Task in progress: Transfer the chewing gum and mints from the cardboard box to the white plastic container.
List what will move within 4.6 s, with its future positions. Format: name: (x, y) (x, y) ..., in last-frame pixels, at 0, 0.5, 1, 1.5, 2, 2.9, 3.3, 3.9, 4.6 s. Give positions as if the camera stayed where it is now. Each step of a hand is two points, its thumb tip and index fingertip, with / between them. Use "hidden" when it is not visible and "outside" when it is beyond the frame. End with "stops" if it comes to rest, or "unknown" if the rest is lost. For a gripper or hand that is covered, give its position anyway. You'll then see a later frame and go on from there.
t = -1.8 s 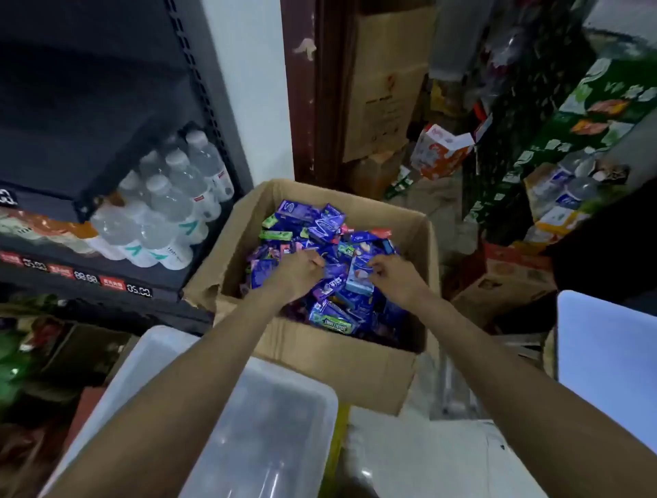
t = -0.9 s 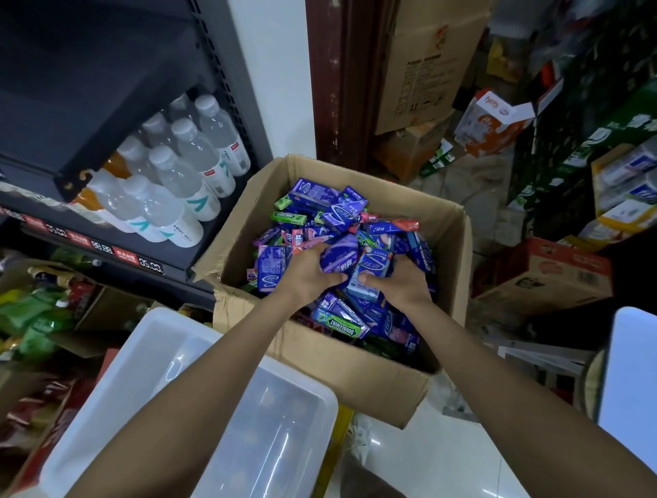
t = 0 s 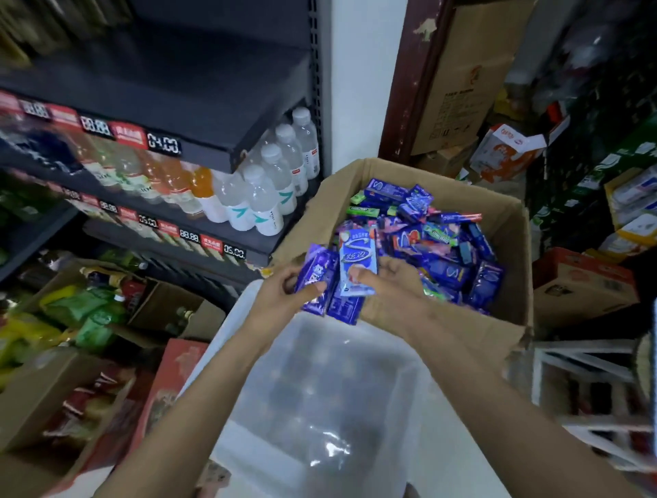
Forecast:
bunch of blue and purple gum packs: (339, 275) (287, 337) (286, 351) (277, 341) stops
bunch of purple gum packs: (415, 203) (415, 203) (415, 203) (415, 203) (419, 198) (418, 216) (335, 270) (299, 353) (312, 361)
bunch of dark blue gum packs: hidden hidden hidden hidden (453, 222) (478, 209) (378, 280) (343, 368) (341, 370)
left hand: (321, 286)/(318, 276) (281, 344)/(274, 320) (280, 334)/(281, 311) (411, 235)/(413, 221) (419, 204)/(405, 186) (406, 220)/(400, 214) (327, 284)/(327, 278) (294, 363)/(291, 344) (365, 286)/(373, 273)
right hand: (346, 276)/(352, 268) (286, 344)/(303, 335) (307, 341)/(308, 326) (449, 238)/(449, 223) (450, 228)/(456, 202) (473, 208)/(486, 211) (372, 283)/(382, 286) (339, 378)/(365, 363) (415, 293)/(410, 276)

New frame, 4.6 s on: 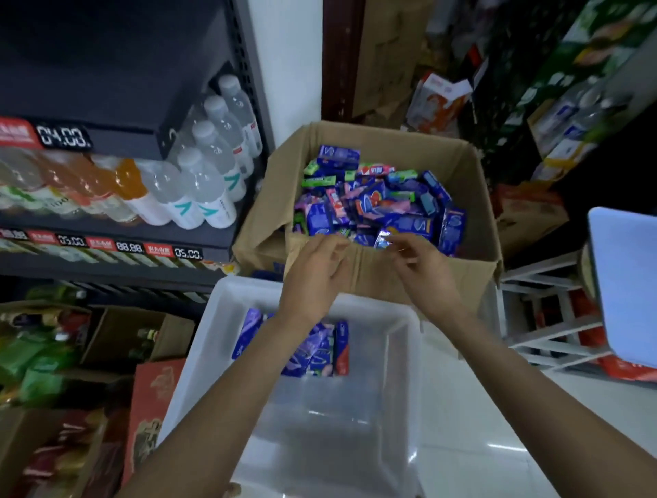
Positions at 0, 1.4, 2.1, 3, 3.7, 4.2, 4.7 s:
bunch of blue fruit gum packs: hidden (343, 196) (281, 337) (305, 351) stops
bunch of blue and pink gum packs: hidden hidden hidden (367, 165) (356, 173) (347, 176) (345, 192)
left hand: (342, 258)/(347, 243) (330, 194)/(316, 187) (247, 352)/(233, 318) (363, 182)/(353, 157) (353, 176)/(345, 151) (344, 173)/(331, 168) (325, 200)/(325, 197)
right hand: (392, 254)/(384, 238) (377, 192)/(399, 208) (293, 342)/(296, 317) (396, 171)/(396, 155) (374, 184)/(377, 165) (366, 177)/(365, 174) (367, 187)/(376, 196)

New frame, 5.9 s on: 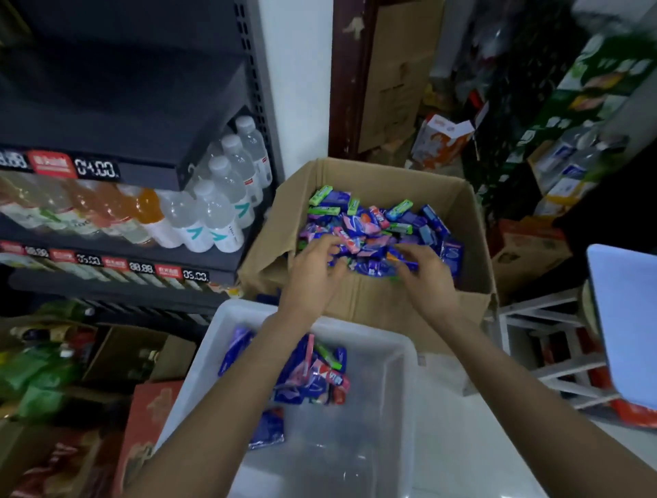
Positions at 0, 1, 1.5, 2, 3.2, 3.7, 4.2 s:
bunch of purple and green gum packs: hidden (377, 221) (361, 206) (294, 367) (295, 443) stops
left hand: (340, 257)/(340, 240) (360, 232)/(358, 209) (354, 205)/(354, 192) (282, 378)/(285, 355) (335, 265)/(342, 252) (363, 216)/(348, 185) (350, 211)/(346, 191)
right hand: (397, 261)/(394, 245) (392, 229)/(395, 200) (375, 212)/(382, 196) (296, 382)/(307, 357) (387, 279)/(374, 265) (388, 220)/(388, 199) (391, 228)/(390, 212)

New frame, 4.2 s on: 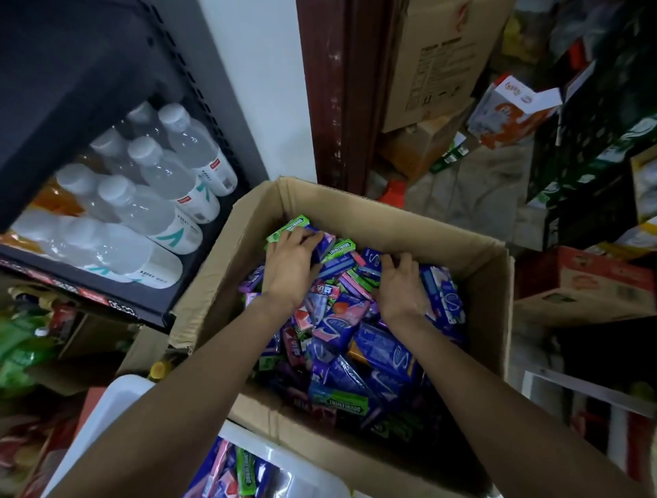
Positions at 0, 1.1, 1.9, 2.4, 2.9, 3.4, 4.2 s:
bunch of blue and peach gum packs: (344, 262) (340, 270) (175, 476) (166, 493) outside stops
left hand: (320, 257)/(320, 224) (306, 262)/(301, 259) outside outside outside/(110, 479) (303, 282)/(298, 241) (296, 274)/(311, 247)
right hand: (380, 282)/(385, 256) (377, 272)/(379, 271) outside outside outside/(215, 476) (342, 282)/(348, 246) (331, 257)/(339, 258)

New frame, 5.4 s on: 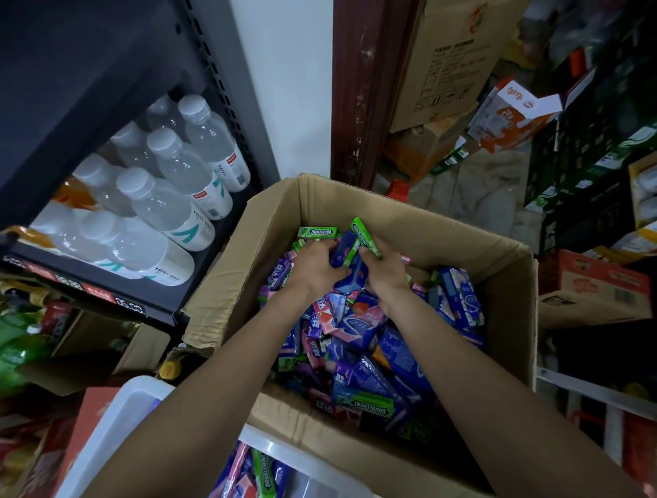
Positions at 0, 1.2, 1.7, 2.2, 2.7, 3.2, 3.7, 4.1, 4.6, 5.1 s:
bunch of green and blue gum packs: (349, 252) outside outside outside outside outside hidden hidden hidden hidden
slim purple candy pack: hidden hidden hidden hidden hidden hidden hidden (353, 333) (310, 383) outside
blue and orange gum pack: (398, 355) (398, 355) (398, 355) (398, 355) (398, 355) (398, 355) (398, 355) (399, 351) (357, 375) outside
left hand: (347, 271)/(340, 255) outside (117, 495)/(99, 429) outside/(130, 451) outside/(143, 446) outside/(158, 471) (360, 373)/(357, 334) (352, 347)/(345, 331) (293, 351)/(296, 339) outside/(176, 486)
right hand: (357, 241)/(355, 234) outside outside/(185, 449) outside/(174, 448) (184, 497)/(201, 445) outside/(225, 469) (410, 377)/(417, 326) (403, 379)/(409, 330) (342, 390)/(348, 324) outside/(229, 486)

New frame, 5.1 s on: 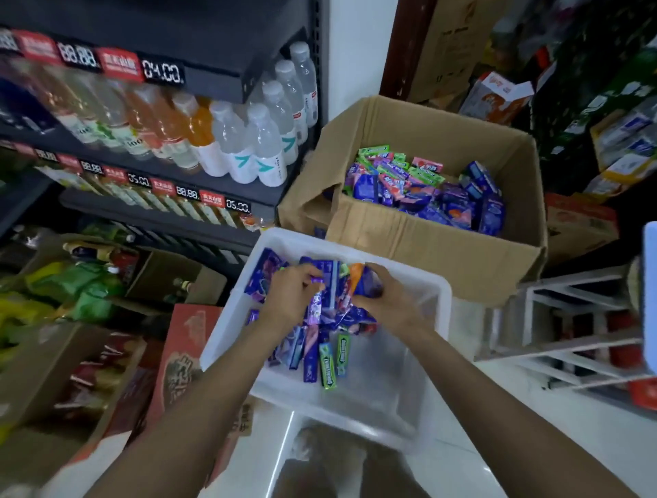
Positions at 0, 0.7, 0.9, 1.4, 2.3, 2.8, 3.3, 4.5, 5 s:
slim purple candy pack: (315, 306) (329, 334) (329, 334) (329, 334) (329, 334) hidden hidden hidden hidden
blue and orange gum pack: (361, 285) (356, 361) (356, 361) (356, 361) (356, 361) (356, 361) (356, 361) hidden hidden
blue gum pack: hidden hidden hidden (429, 209) (420, 174) (363, 294) (349, 324) hidden hidden
dark blue gum pack: hidden hidden hidden (452, 205) (459, 178) (397, 311) (399, 316) stops
bunch of mixed gum packs: hidden hidden hidden hidden hidden hidden hidden (443, 181) (444, 161)
left hand: (321, 282)/(320, 274) (349, 249)/(348, 231) (398, 200)/(399, 188) (431, 218)/(431, 207) (408, 171)/(405, 165) (350, 296)/(357, 273) (344, 326)/(351, 304) (439, 187)/(421, 165) (445, 147)/(440, 166)
right hand: (350, 300)/(358, 266) (410, 272)/(405, 255) (473, 217)/(470, 204) (455, 206)/(453, 178) (483, 168)/(482, 157) (412, 315)/(393, 310) (407, 312)/(411, 301) (454, 187)/(462, 171) (434, 171)/(440, 154)

